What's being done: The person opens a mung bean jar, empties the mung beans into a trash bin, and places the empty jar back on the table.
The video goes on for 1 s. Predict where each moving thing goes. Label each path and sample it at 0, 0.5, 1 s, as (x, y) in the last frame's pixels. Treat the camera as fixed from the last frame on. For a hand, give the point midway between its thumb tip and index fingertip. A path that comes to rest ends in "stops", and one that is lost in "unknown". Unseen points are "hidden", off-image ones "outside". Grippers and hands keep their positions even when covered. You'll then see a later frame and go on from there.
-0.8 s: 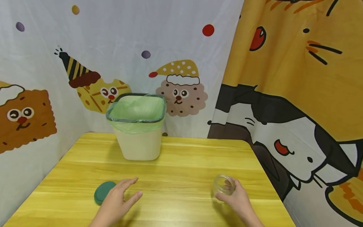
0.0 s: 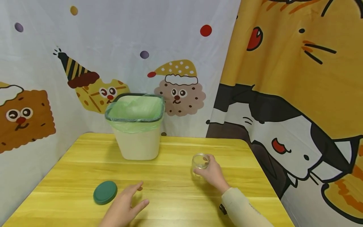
clear glass jar: (200, 165) (193, 154) (190, 154)
right hand: (200, 163) (194, 153) (191, 153)

